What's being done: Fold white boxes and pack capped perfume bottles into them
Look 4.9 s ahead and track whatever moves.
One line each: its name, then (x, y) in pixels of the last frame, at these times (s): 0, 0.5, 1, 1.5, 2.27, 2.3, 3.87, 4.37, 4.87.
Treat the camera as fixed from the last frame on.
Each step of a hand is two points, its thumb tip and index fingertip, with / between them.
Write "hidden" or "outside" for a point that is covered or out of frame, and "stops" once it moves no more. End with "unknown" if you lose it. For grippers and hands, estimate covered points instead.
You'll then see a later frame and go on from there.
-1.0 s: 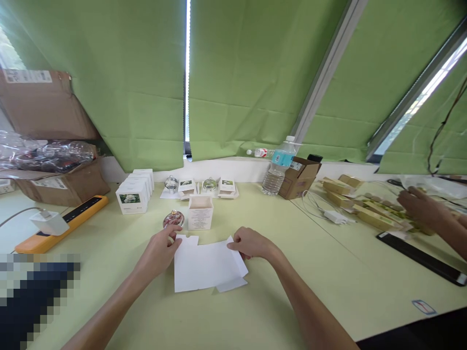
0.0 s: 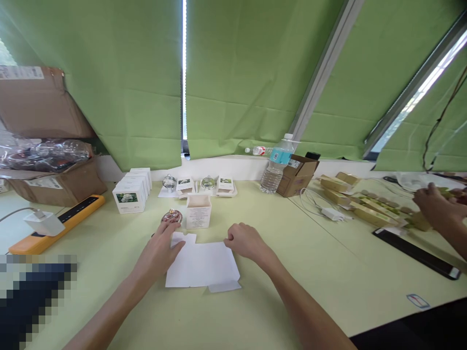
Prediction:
white folded cardboard insert: (202, 264) (200, 265) (202, 265) (207, 262) (209, 266) (208, 266) (189, 263) (189, 268) (189, 267)
left hand: (182, 239)/(181, 228) (184, 239)/(183, 230) (181, 243)/(175, 233) (187, 227)/(187, 223) (197, 241)/(199, 251) (196, 242)/(198, 251) (181, 251)/(182, 253) (179, 253)/(191, 251) (170, 261)/(190, 250)
right hand: (234, 242)/(235, 250) (220, 245)/(232, 255) (223, 244)/(238, 254) (219, 244)/(235, 255) (217, 241)/(232, 253) (217, 241)/(231, 253) (215, 231)/(209, 217) (214, 233)/(218, 249) (212, 252)/(215, 264)

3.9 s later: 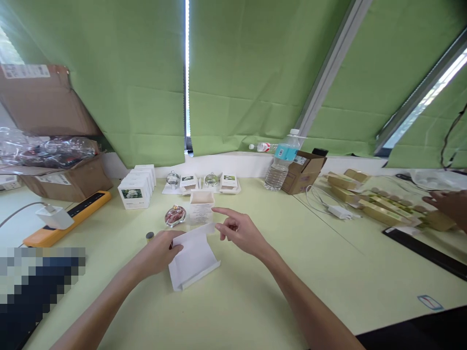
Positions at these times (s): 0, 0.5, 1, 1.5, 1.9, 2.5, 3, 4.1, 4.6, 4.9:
white folded cardboard insert: (193, 258) (193, 263) (193, 262) (194, 263) (194, 264) (192, 265) (195, 258) (195, 253) (196, 250) (196, 247)
left hand: (185, 246)/(186, 248) (183, 248)/(194, 247) (174, 256)/(193, 245) (171, 258)/(191, 244) (186, 249)/(188, 243) (186, 253)/(187, 246) (188, 267)/(191, 237) (187, 280)/(195, 241) (191, 272)/(198, 245) (190, 250)/(188, 236)
right hand: (218, 227)/(213, 213) (218, 229)/(221, 245) (216, 247)/(218, 259) (217, 248)/(216, 259) (218, 252)/(217, 260) (217, 267)/(223, 275) (217, 272)/(211, 248) (210, 283)/(202, 267) (209, 274)/(202, 262) (210, 245)/(213, 243)

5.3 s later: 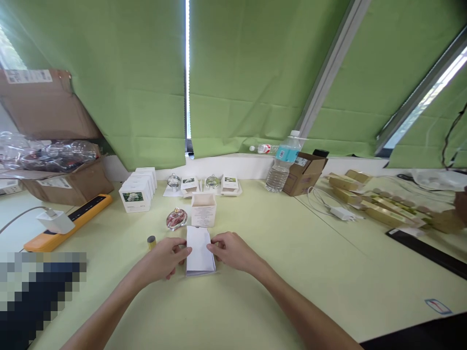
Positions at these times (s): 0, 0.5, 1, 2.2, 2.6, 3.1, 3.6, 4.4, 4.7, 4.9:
white folded cardboard insert: (199, 251) (201, 253) (202, 257) (204, 241) (205, 242) (219, 222) (229, 210) (208, 197) stops
white printed perfume box: (204, 211) (204, 211) (204, 211) (204, 211) (204, 211) (204, 211) (204, 210) (208, 237) (201, 236) (201, 237)
left hand: (194, 248)/(188, 259) (196, 243)/(193, 243) (196, 247)/(195, 246) (195, 243)/(198, 230) (194, 237)/(198, 230) (192, 231)/(195, 220) (206, 218)/(205, 201) (202, 226)/(203, 210) (194, 226)/(195, 212) (195, 226)/(193, 214)
right hand: (210, 246)/(218, 259) (211, 248)/(213, 256) (212, 249)/(217, 258) (215, 248)/(210, 240) (215, 248)/(210, 241) (231, 226)/(224, 221) (241, 215)/(234, 211) (220, 200)/(215, 194) (215, 199)/(210, 196) (217, 201)/(211, 197)

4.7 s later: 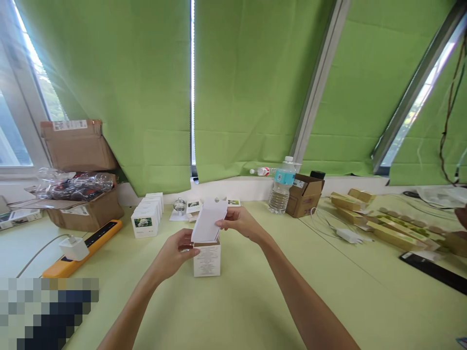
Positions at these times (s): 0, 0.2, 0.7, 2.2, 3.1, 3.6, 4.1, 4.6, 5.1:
white folded cardboard insert: (209, 222) (210, 225) (211, 225) (208, 232) (210, 231) (207, 237) stops
right hand: (219, 225)/(214, 221) (221, 226)/(215, 222) (221, 228)/(218, 224) (218, 221)/(223, 230) (215, 218)/(214, 224) (216, 233)/(218, 241) (223, 239)/(224, 252) (224, 241)/(223, 246) (224, 240)/(221, 245)

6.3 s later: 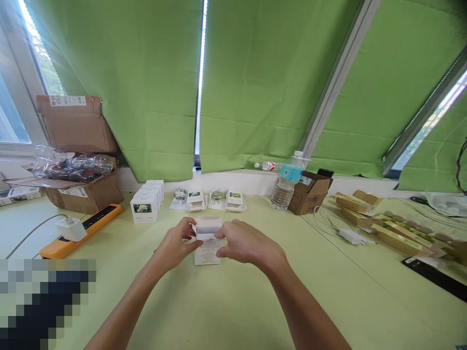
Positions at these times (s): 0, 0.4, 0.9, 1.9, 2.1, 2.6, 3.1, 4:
white folded cardboard insert: (207, 232) (208, 234) (209, 230) (216, 222) stops
white printed perfume box: (207, 251) (208, 252) (208, 248) (216, 233) stops
left hand: (204, 241)/(199, 228) (204, 243)/(202, 228) (202, 244)/(203, 233) (209, 248)/(209, 240) (206, 245)/(203, 235) (180, 219)/(179, 225) (162, 261)/(160, 251) (166, 257)/(166, 253)
right hand: (221, 254)/(221, 242) (221, 259)/(228, 256) (231, 242)/(231, 234) (225, 242)/(223, 239) (230, 245)/(228, 239) (230, 249)/(239, 258) (233, 258)/(244, 262) (213, 261)/(218, 267)

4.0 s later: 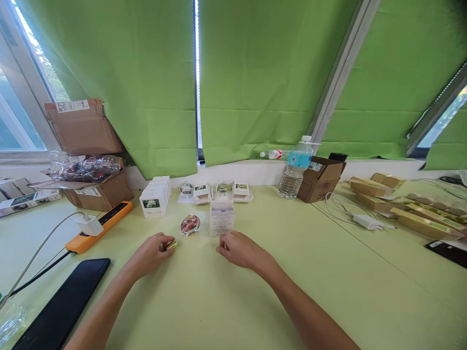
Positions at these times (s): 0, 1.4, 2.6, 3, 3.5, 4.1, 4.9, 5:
small gold bottle cap: (170, 246) (174, 241) (170, 246) (161, 241) stops
left hand: (176, 248)/(176, 244) (175, 241)/(176, 240) (174, 244)/(178, 240) (180, 249)/(183, 251) (183, 247)/(186, 249) (196, 253)/(204, 253) (192, 236)/(185, 220) (192, 234)/(185, 221)
right hand: (221, 250)/(226, 256) (223, 249)/(227, 255) (222, 249)/(225, 253) (221, 249)/(225, 255) (218, 248)/(219, 253) (200, 250)/(201, 259) (206, 240)/(207, 242) (205, 241)/(207, 243)

